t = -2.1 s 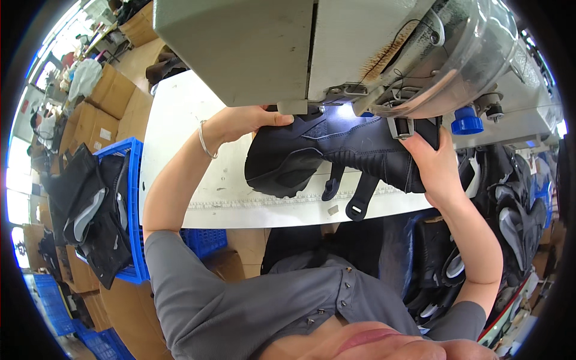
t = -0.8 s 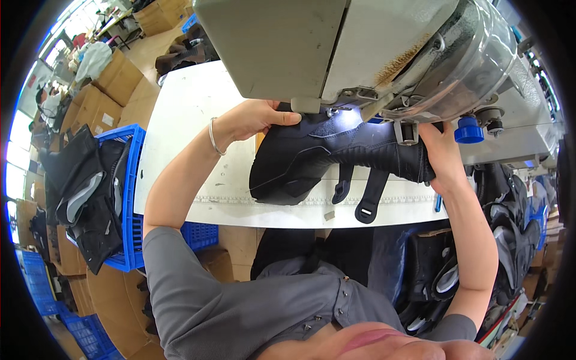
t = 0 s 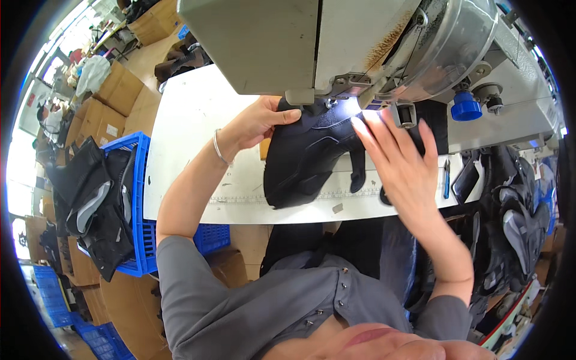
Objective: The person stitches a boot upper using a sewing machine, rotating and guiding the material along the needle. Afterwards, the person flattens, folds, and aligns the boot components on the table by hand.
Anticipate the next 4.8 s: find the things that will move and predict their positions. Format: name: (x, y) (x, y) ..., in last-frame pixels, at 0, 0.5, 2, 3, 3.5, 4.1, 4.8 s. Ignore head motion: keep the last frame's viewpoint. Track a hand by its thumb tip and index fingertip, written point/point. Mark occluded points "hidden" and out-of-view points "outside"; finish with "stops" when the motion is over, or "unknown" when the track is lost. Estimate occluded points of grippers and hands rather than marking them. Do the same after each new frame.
black boot upper with straps: (335, 139) (334, 135) (338, 140) (338, 136) (337, 136) (338, 130) (332, 118)
left hand: (301, 114)/(306, 117) (300, 115)/(311, 125) (308, 120)/(321, 132) (315, 119)/(314, 139) (314, 112)/(315, 119) (310, 100)/(317, 105) (307, 105)/(317, 112)
right hand: (382, 153)/(368, 134) (386, 132)/(362, 116) (359, 114)/(351, 108) (356, 105)/(350, 105) (350, 109)/(347, 108) (351, 107)/(353, 95) (362, 149)/(352, 125)

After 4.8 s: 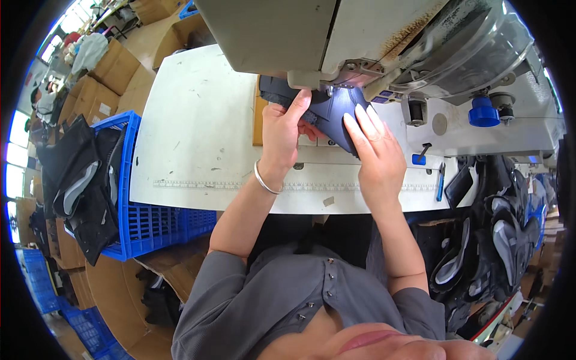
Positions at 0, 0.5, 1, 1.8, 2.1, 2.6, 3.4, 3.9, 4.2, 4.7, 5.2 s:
black boot upper with straps: (331, 108) (323, 105) (322, 104) (322, 103) (321, 102) (316, 98) (263, 116) (270, 160) (289, 167) (345, 165) (348, 160)
left hand: (307, 92)/(316, 100) (295, 95)/(305, 102) (283, 109)/(300, 89) (273, 101)/(289, 81) (274, 100)/(288, 81) (274, 96)/(281, 86) (257, 134)/(257, 95) (241, 214)/(234, 165) (248, 262)/(247, 203) (357, 296)/(350, 233) (362, 298)/(356, 226)
right hand: (360, 143)/(352, 117) (373, 132)/(358, 114) (378, 129)/(358, 110) (381, 128)/(360, 113) (383, 125)/(358, 106) (379, 116)/(369, 107) (378, 105)/(384, 98) (338, 147)/(338, 159) (351, 143)/(349, 146) (353, 106)/(365, 113) (357, 106)/(344, 95)

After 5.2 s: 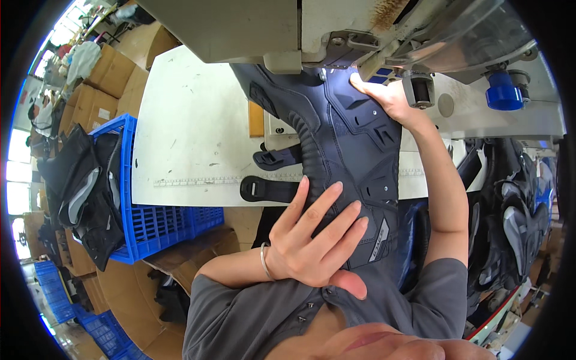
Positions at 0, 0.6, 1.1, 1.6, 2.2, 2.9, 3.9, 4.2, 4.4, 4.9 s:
black boot upper with straps: (348, 148) (348, 144) (343, 143) (327, 144) (307, 150) (291, 138) (294, 120) (294, 117) (293, 116) (280, 105)
left hand: (367, 298)/(359, 220) (356, 291)/(348, 209) (329, 232)/(341, 201) (262, 211)/(294, 187) (330, 240)/(318, 217) (325, 227)/(308, 197) (318, 196)/(302, 149) (307, 192)/(292, 141) (302, 191)/(288, 136) (243, 162)/(235, 97)
right hand: (355, 89)/(341, 78) (359, 86)/(365, 65) (359, 92)/(369, 60) (362, 81)/(363, 82) (365, 100)/(358, 97) (364, 90)/(361, 91) (369, 82)/(365, 78) (370, 82)/(366, 76) (373, 83)/(369, 77) (369, 100)/(362, 100)

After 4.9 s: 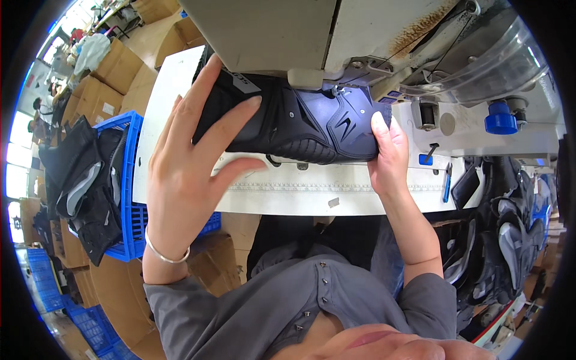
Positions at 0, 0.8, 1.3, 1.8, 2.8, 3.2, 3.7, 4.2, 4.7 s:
black boot upper with straps: (292, 117) (298, 110) (299, 107) (300, 105) (295, 106) (295, 108) (284, 102) (256, 158) (250, 165)
left hand: (255, 170)/(253, 106) (241, 124)/(244, 77) (238, 114)/(238, 72) (239, 111)/(237, 69) (248, 120)/(244, 76) (243, 99)/(242, 71) (224, 83)/(228, 75) (209, 219)/(217, 205) (237, 235)/(210, 222)
right hand: (375, 117)/(369, 116) (359, 138)/(353, 146) (360, 135)/(352, 138) (362, 129)/(352, 128) (368, 117)/(358, 114) (396, 141)/(395, 128) (558, 161)/(554, 152) (372, 159)/(357, 147) (326, 171)/(315, 169)

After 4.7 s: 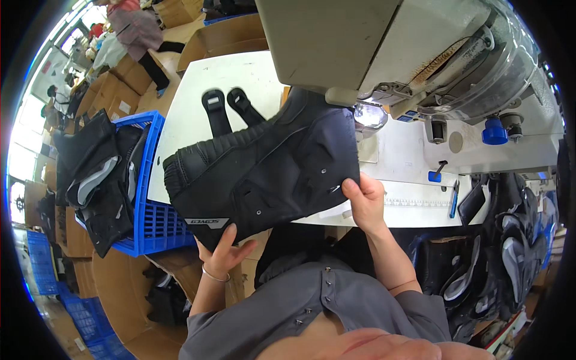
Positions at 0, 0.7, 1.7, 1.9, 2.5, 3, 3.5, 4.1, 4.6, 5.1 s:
black boot upper with straps: (275, 171) (289, 160) (289, 153) (288, 143) (290, 107) (284, 100) (229, 148) (246, 235) (304, 162) (292, 146)
left hand: (255, 237)/(231, 222) (256, 210)/(242, 194) (259, 206)/(238, 176) (255, 191)/(238, 158) (246, 117)/(241, 83) (247, 114)/(238, 80) (191, 199)/(165, 169) (249, 156)/(271, 174) (294, 83)/(299, 77) (237, 170)/(268, 151)
right hand: (344, 181)/(334, 180) (352, 171)/(343, 175) (356, 188)/(349, 178) (358, 176)/(350, 165) (350, 162)/(362, 141) (364, 164)/(368, 149) (285, 171)/(288, 149) (283, 214)/(295, 206) (361, 147)/(352, 143) (352, 141)/(342, 138)

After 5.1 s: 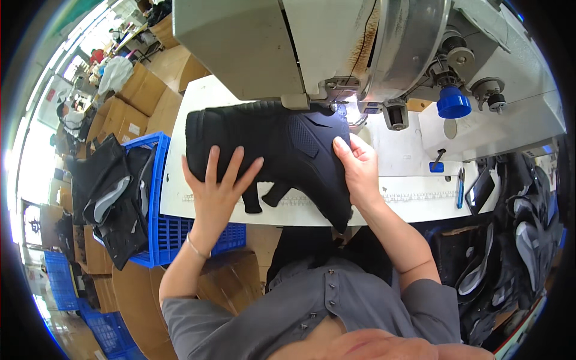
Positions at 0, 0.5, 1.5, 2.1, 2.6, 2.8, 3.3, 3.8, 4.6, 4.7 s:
black boot upper with straps: (279, 153) (280, 147) (288, 134) (301, 128) (279, 150) (242, 160) (164, 318) stops
left hand: (233, 179)/(258, 160) (233, 165)/(257, 148) (226, 143)/(250, 119) (252, 99)/(270, 93) (242, 165)/(247, 145) (213, 190)/(214, 170) (154, 223)/(148, 218) (217, 131)/(209, 122) stops
right hand: (336, 141)/(326, 139) (337, 138)/(327, 132) (335, 159)/(329, 170) (333, 131)/(333, 138) (330, 158)/(326, 168) (360, 149)/(347, 154) (346, 149)/(338, 157) (341, 152)/(334, 160) (325, 167)/(326, 170) (325, 166)/(326, 169)

